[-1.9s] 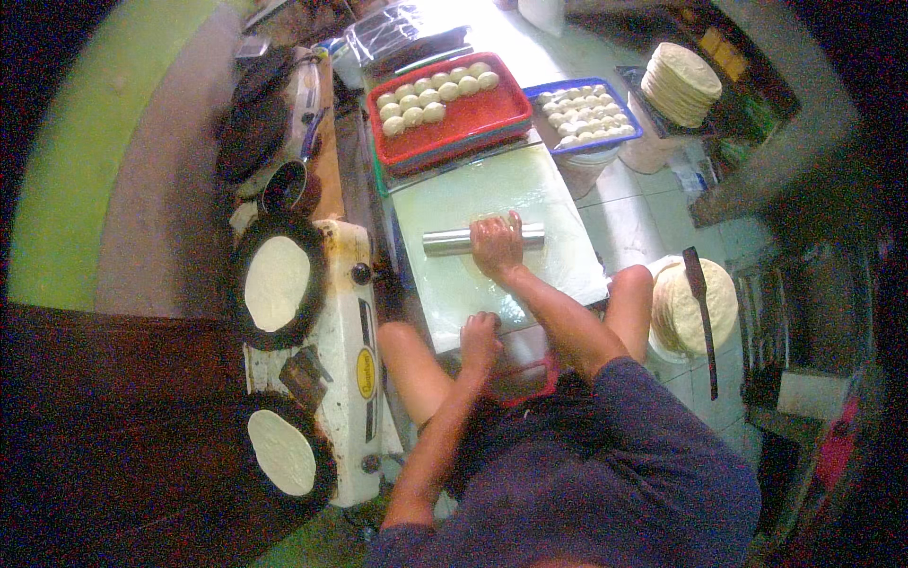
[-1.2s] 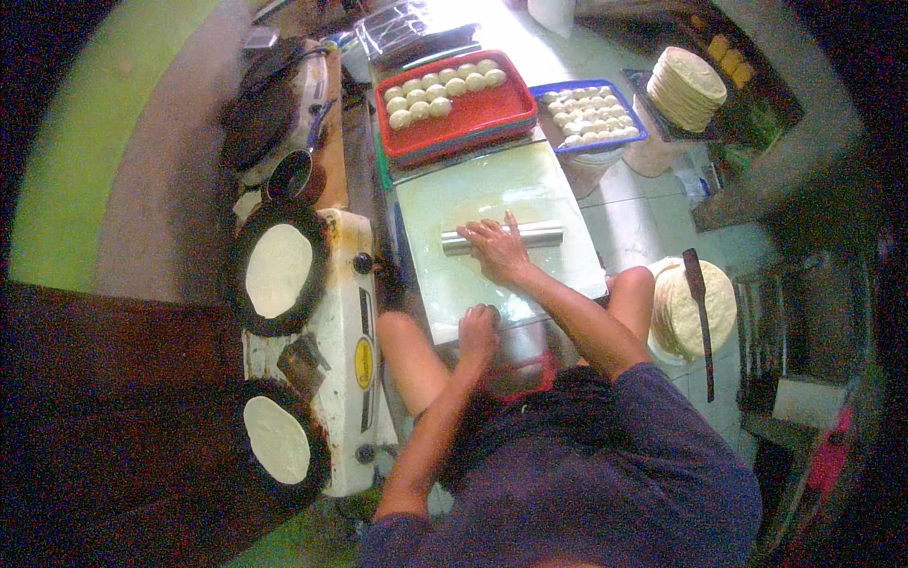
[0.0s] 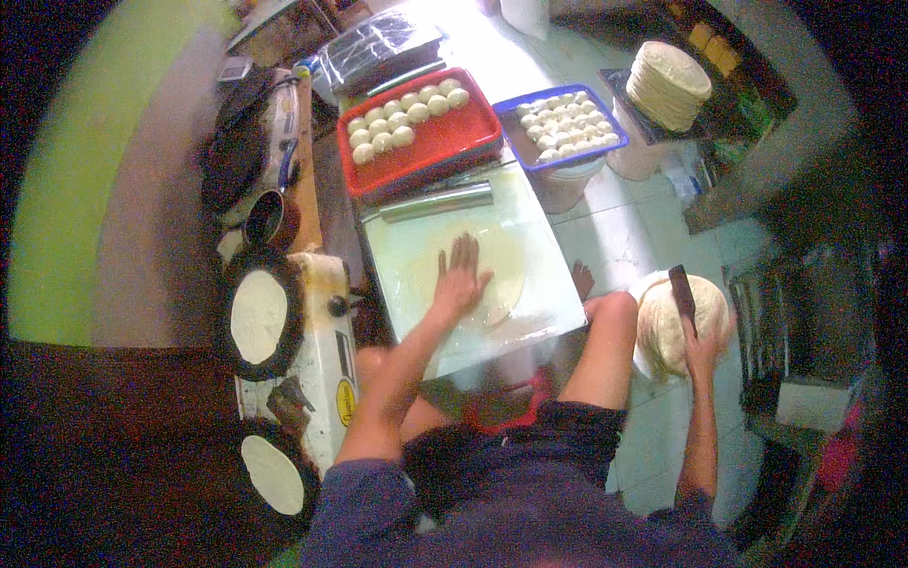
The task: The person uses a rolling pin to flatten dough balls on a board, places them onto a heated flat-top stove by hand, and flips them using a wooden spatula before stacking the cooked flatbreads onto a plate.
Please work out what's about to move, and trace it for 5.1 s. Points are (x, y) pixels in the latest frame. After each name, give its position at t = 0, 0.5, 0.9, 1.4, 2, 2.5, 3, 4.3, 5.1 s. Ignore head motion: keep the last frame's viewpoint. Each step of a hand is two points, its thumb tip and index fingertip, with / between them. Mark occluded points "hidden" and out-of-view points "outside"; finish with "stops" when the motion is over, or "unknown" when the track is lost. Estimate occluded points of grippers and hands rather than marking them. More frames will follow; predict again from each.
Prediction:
long wooden spatula: (690, 324) (543, 293) (292, 491) (270, 498) (273, 491) (261, 493) (625, 361) (709, 347) (608, 278)
round flatbread: (271, 473) (271, 473) (271, 473) (272, 506) (271, 488) (267, 493) (581, 258) (681, 318) (681, 318)
clear plastic sheet: (472, 274) (472, 274) (472, 274) (472, 274) (472, 274) (472, 274) (472, 274) (472, 274) (438, 177)
left hand: (473, 261)/(453, 231) (444, 326)/(413, 303) (379, 431)/(371, 420) (393, 459)/(387, 450) (306, 474)/(296, 462) (235, 501)/(230, 494) (474, 326)/(480, 317) (604, 335)/(607, 311) (389, 135)/(380, 115)
right hand: (678, 318)/(707, 300) (611, 345)/(606, 328) (351, 430)/(336, 433) (293, 470)/(285, 470) (350, 420)/(333, 419) (298, 466)/(284, 467) (655, 356)/(651, 337) (694, 380)/(707, 373) (474, 230)/(474, 229)

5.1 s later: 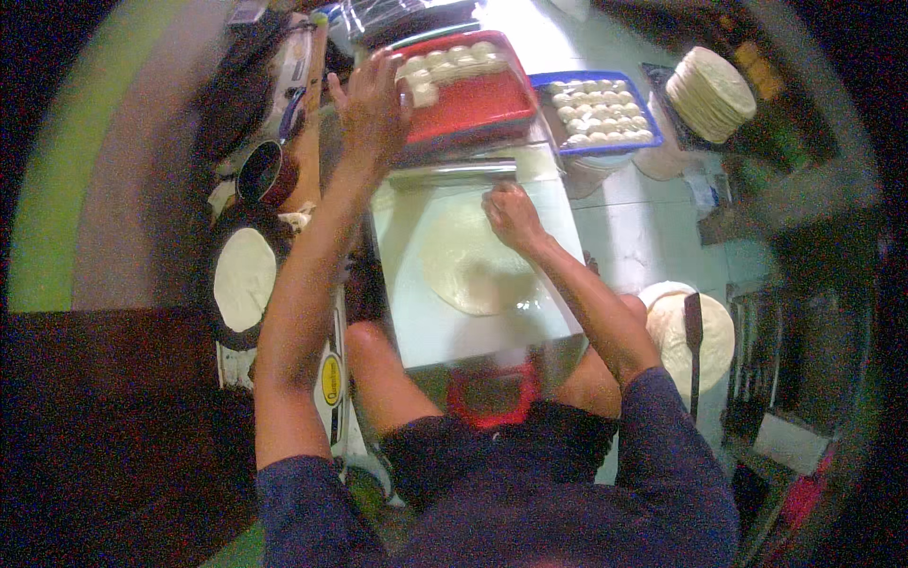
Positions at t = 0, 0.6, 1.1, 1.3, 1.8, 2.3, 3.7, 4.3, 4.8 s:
thin dough round: (478, 258) (479, 260) (472, 281) (466, 325) (229, 456) (261, 459) (264, 450) (253, 464) (271, 461)
clear plastic sheet: (457, 146) (432, 128) (432, 128) (432, 128) (432, 128) (432, 128) (432, 128) (432, 128) (451, 146)
left hand: (407, 92)/(400, 68) (446, 234)/(445, 218) (443, 252)/(439, 252) (443, 307)/(447, 310) (220, 461)/(215, 451) (297, 486)/(289, 474) (256, 415)/(240, 409) (273, 452)/(259, 443) (369, 186)/(351, 201)
right hand: (487, 208)/(487, 206) (490, 225)/(491, 214) (495, 269)/(466, 240) (479, 314)/(441, 289) (225, 435)/(199, 425) (291, 464)/(280, 457) (298, 459)/(290, 446) (417, 277)/(416, 263) (552, 132)/(556, 137)

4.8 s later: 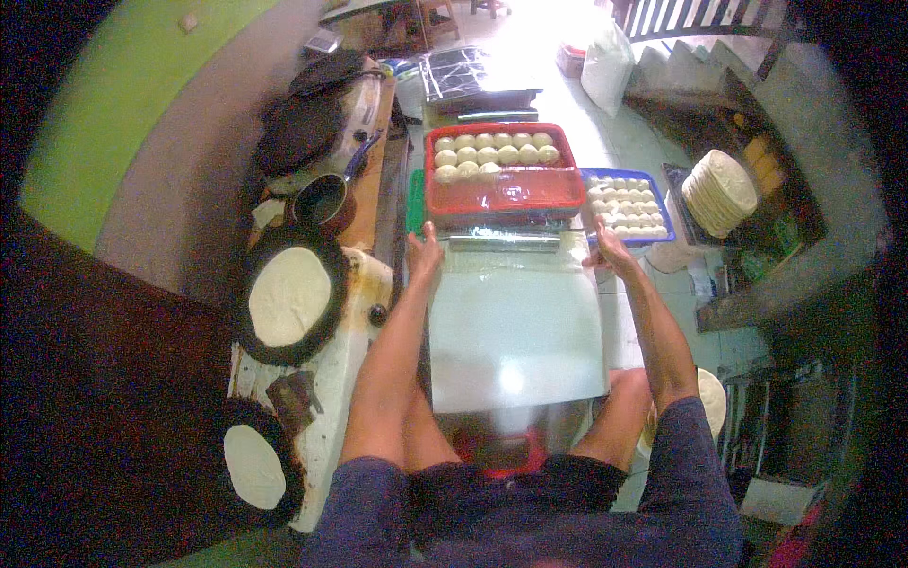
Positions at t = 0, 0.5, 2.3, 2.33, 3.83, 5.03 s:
steel rolling pin: (504, 241) (504, 241) (505, 236) (495, 240) (500, 311) (504, 319)
dough ball: (490, 170) (495, 170) (506, 327) stops
clear plastic sheet: (508, 213) (505, 274) (515, 320) (506, 324) stops
left hand: (432, 228)/(408, 238) (458, 279)/(442, 239) (485, 394)/(488, 377) (490, 394)/(493, 379) (476, 399)/(477, 387) (469, 398)/(474, 390)
right hand: (588, 218)/(589, 224) (496, 170)/(505, 172) (521, 256)/(510, 228) (512, 256)/(499, 227) (487, 316)/(487, 293) (490, 337)/(484, 324)

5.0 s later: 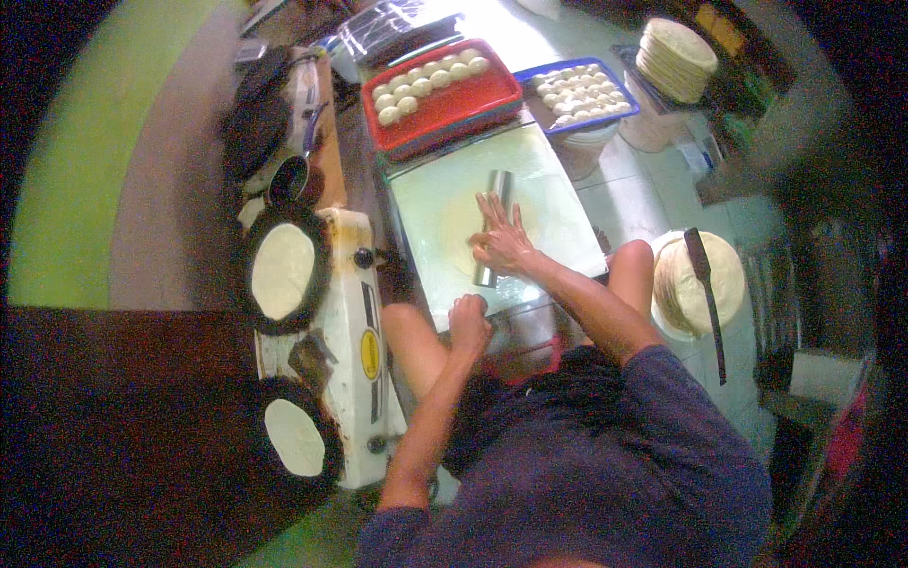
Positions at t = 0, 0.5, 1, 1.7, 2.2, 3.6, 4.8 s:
steel rolling pin: (492, 229) (477, 188) (465, 153) stops
long wooden spatula: (709, 301) (709, 301) (709, 285) (392, 257) (311, 264) (354, 249) (720, 295)
round flatbread: (282, 270) (282, 270) (282, 270) (282, 270) (282, 270) (283, 263) (707, 235)
left hand: (480, 317)/(482, 308) (475, 314)/(476, 305) (525, 228)/(507, 195) (435, 250)/(403, 231) (397, 341)/(380, 331) (296, 249)/(292, 258) (631, 251)/(637, 256)
right hand: (480, 249)/(472, 238) (463, 197)/(445, 180) (712, 299)/(743, 280) (453, 250)/(436, 242) (353, 251)/(337, 247) (433, 249)/(421, 239) (729, 323)/(731, 309)

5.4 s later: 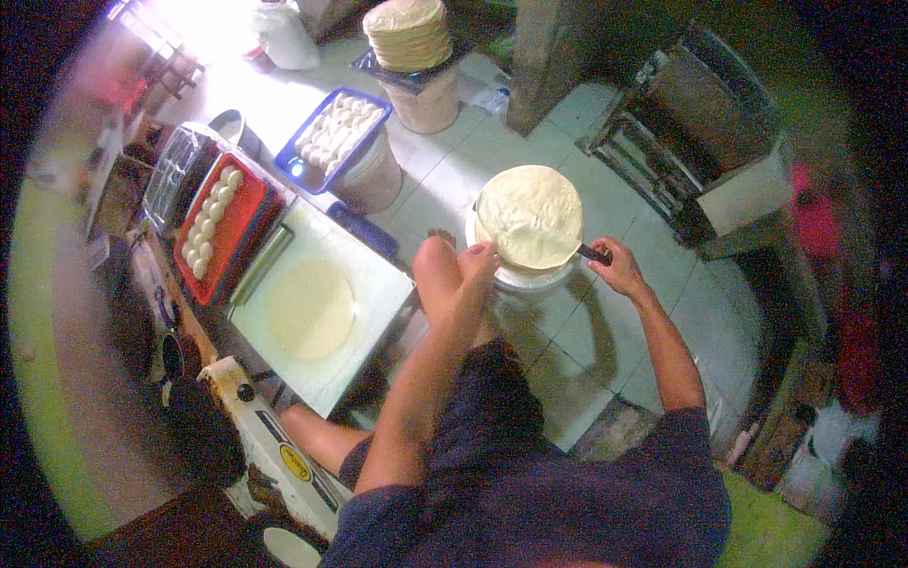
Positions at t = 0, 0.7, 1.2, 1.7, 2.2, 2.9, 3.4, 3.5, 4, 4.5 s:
long wooden spatula: (579, 248) (542, 211) (530, 188) stops
dough ball: (311, 308) (311, 308) (311, 308) (311, 308) (306, 310) (311, 321) (297, 410) (245, 426) (167, 448) (190, 439)
clear plastic sheet: (316, 304) (316, 304) (319, 299) (254, 250) (230, 246) stops
left hand: (492, 238)/(493, 243) (483, 251)/(476, 253) (354, 355)/(344, 340) (195, 251)/(188, 248) (282, 312)/(269, 303) (292, 320)/(301, 324) (299, 400)/(303, 395) (252, 410)/(255, 404) (206, 450)/(201, 443) (197, 422)/(187, 422)
right hand: (588, 264)/(592, 247) (572, 262)/(574, 262) (523, 293)/(521, 269) (322, 262)/(325, 260) (288, 283)/(281, 283) (314, 306)/(297, 301) (279, 373)/(262, 377) (239, 378)/(223, 380) (197, 409)/(196, 415) (202, 420)/(190, 412)

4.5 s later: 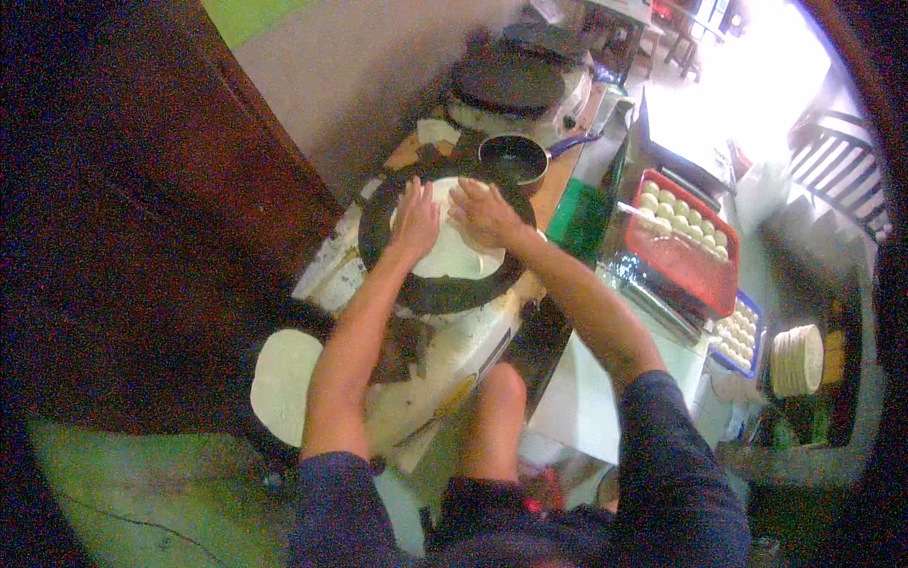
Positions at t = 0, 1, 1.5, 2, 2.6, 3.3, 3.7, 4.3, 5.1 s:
steel rolling pin: (661, 310) (661, 310) (661, 310) (661, 310) (661, 310) (661, 310) (624, 392) (625, 423) (633, 407)
dough ball: (450, 230) (455, 351) stops
dough ball: (626, 209) (626, 209) (639, 229) (625, 410) (627, 422) (639, 446) stops
clear plastic sheet: (675, 267) (638, 374) (634, 384) (653, 377) (674, 382) (614, 416) (613, 417) (623, 415) (629, 416)
left hand: (437, 204)/(429, 183) (584, 355)/(561, 335) (616, 395)/(625, 370) (628, 352)/(624, 345) (645, 388)/(638, 379) (554, 473)/(565, 459) (563, 484)/(570, 477) (566, 481)/(574, 476) (571, 478)/(577, 475)
right hand: (452, 222)/(452, 195) (722, 346)/(730, 338) (658, 237)/(672, 235) (636, 428)/(637, 416) (607, 413)/(638, 383) (696, 379)/(698, 366) (603, 403)/(606, 375) (599, 431)/(610, 409) (618, 414)/(632, 385)

